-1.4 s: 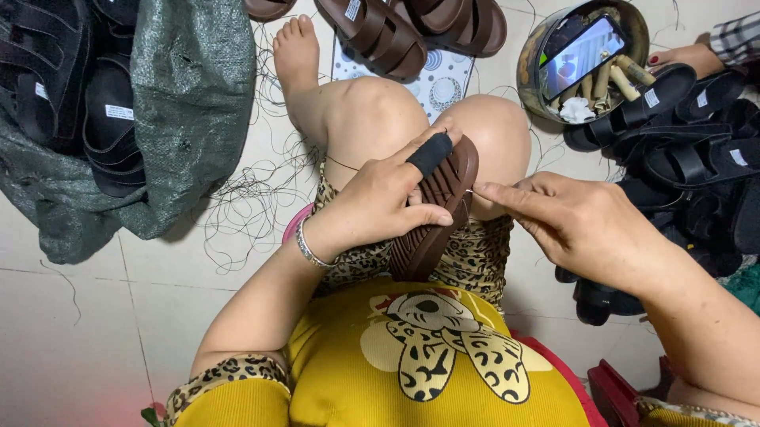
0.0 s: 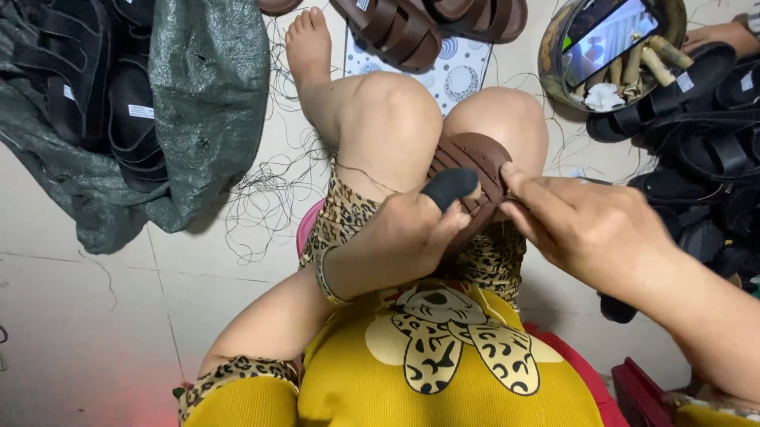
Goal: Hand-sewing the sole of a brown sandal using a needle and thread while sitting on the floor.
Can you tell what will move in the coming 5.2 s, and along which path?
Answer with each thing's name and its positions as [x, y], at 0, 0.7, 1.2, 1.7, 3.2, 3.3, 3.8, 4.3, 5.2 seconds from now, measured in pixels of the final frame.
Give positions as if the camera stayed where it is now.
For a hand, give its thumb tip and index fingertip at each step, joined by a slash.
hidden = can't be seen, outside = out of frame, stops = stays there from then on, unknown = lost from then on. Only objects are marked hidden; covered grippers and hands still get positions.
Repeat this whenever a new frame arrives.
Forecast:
brown sandal: [467, 196] [455, 185] [454, 211] [454, 211] [449, 220] [450, 209] [460, 219] [454, 206] [463, 231]
sewing awl with handle: [522, 199] [524, 199] [546, 202] [553, 215] [458, 194] [463, 195] [478, 212] [486, 212] [519, 232]
dark sewing thread: [375, 181] [422, 180] [488, 200] [510, 199] hidden hidden hidden [355, 187] [389, 183]
left hand: [453, 216]/[467, 203] [478, 234]/[465, 253] [439, 199]/[438, 213] [496, 73]/[505, 35] [455, 223]/[462, 135] [446, 211]/[443, 153] [444, 218]/[453, 186] [419, 220]/[431, 197] [488, 218]/[457, 224]
right hand: [521, 213]/[516, 180] [520, 210]/[504, 217] [511, 203]/[505, 200] [516, 214]/[513, 207] [464, 213]/[469, 190] [470, 209]/[471, 184] [510, 234]/[485, 197] [505, 228]/[499, 195] [488, 229]/[496, 221]

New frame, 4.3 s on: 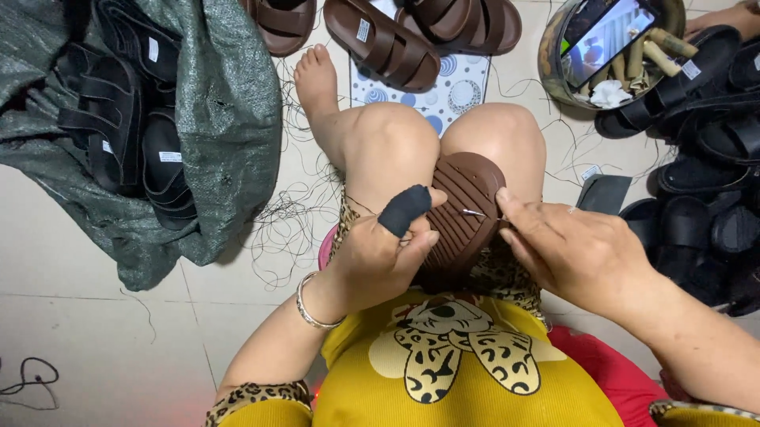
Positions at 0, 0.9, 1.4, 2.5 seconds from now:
brown sandal: [461, 216] [471, 239] [478, 243] [488, 229]
sewing awl with handle: [494, 218] [527, 235] [513, 219] [557, 237]
dark sewing thread: [363, 208] [395, 201] [397, 202] [508, 230]
left hand: [427, 232]/[437, 210] [494, 225]/[465, 233] [489, 213]/[490, 214] [456, 206]/[474, 188]
right hand: [515, 232]/[504, 200] [496, 235]/[503, 226] [498, 222]/[493, 216] [518, 245]/[519, 253]

